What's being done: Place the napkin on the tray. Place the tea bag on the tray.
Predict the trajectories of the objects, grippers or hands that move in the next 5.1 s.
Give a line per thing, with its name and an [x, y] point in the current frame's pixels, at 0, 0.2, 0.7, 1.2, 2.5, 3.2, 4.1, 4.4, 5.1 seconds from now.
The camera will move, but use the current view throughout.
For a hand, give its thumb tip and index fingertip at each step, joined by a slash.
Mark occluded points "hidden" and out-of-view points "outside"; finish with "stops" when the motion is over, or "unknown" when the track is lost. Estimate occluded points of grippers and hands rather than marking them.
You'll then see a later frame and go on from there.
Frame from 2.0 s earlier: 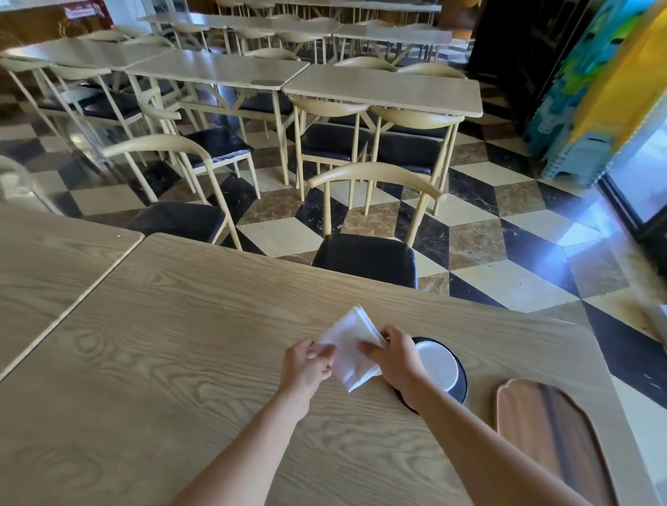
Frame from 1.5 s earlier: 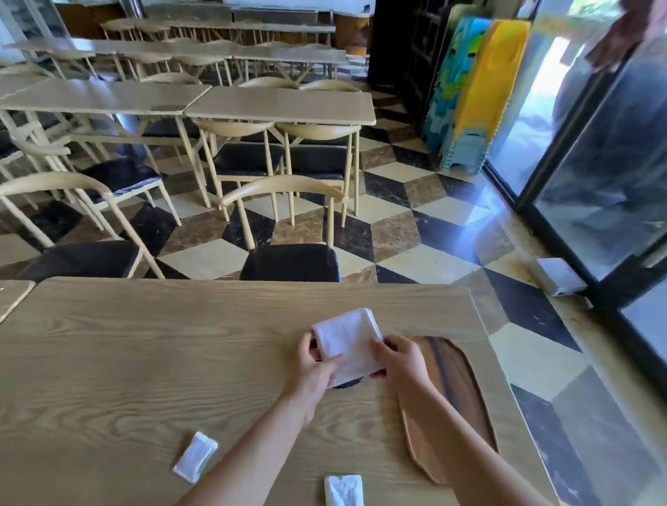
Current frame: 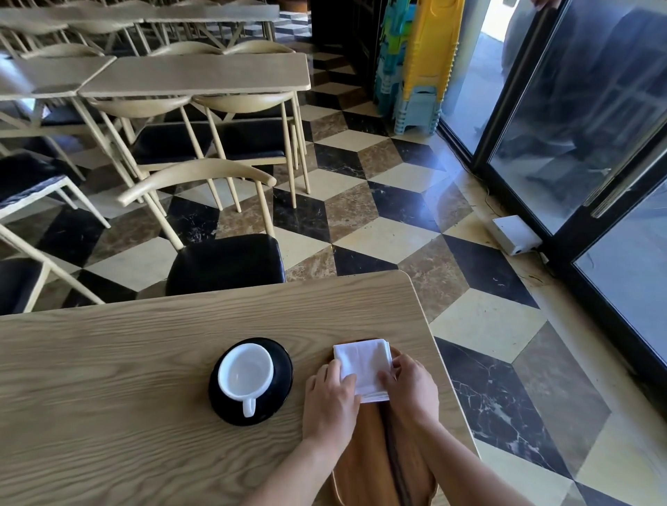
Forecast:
small white tea bag: outside outside outside outside outside outside [356, 461] [367, 454] [361, 455]
small white tea bag: outside outside outside outside outside outside [391, 458] [393, 453] [395, 453]
left hand: [360, 394]/[356, 384] [358, 389]/[352, 379] [287, 395]/[281, 366] [148, 493]/[138, 462] outside outside [354, 455]/[351, 438] [360, 447]/[355, 419] [355, 453]/[360, 422]
right hand: [385, 371]/[391, 373] [387, 368]/[396, 370] [352, 369]/[358, 355] [243, 477]/[247, 449] outside outside/[229, 501] [391, 464]/[401, 446] [400, 458]/[408, 436] [399, 454]/[399, 434]

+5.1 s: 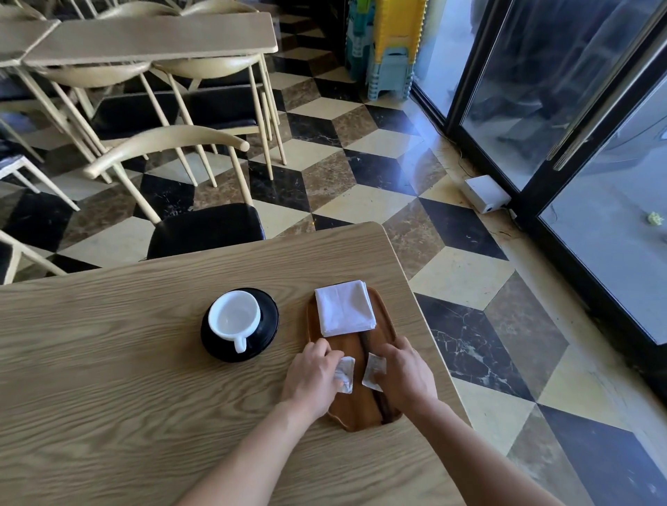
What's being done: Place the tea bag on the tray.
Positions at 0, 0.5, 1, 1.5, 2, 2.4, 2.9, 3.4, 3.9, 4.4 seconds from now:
small white tea bag: [344, 375] [341, 374] [341, 374] [341, 367] [340, 376] [343, 375] [344, 374] [331, 362] [341, 368] [348, 371]
left hand: [338, 374]/[342, 349] [340, 376]/[339, 347] [340, 372]/[340, 348] [336, 358]/[336, 354] [330, 386]/[331, 379] [341, 389]/[337, 367] [343, 385]/[338, 368] [335, 360]/[323, 357] [344, 385]/[339, 375] [341, 380]/[347, 357]
right hand: [377, 372]/[376, 356] [393, 390]/[379, 373] [373, 373]/[383, 356] [373, 389]/[368, 366] [376, 383]/[369, 363] [370, 372]/[383, 364] [368, 366]/[380, 365] [373, 370]/[379, 363] stops

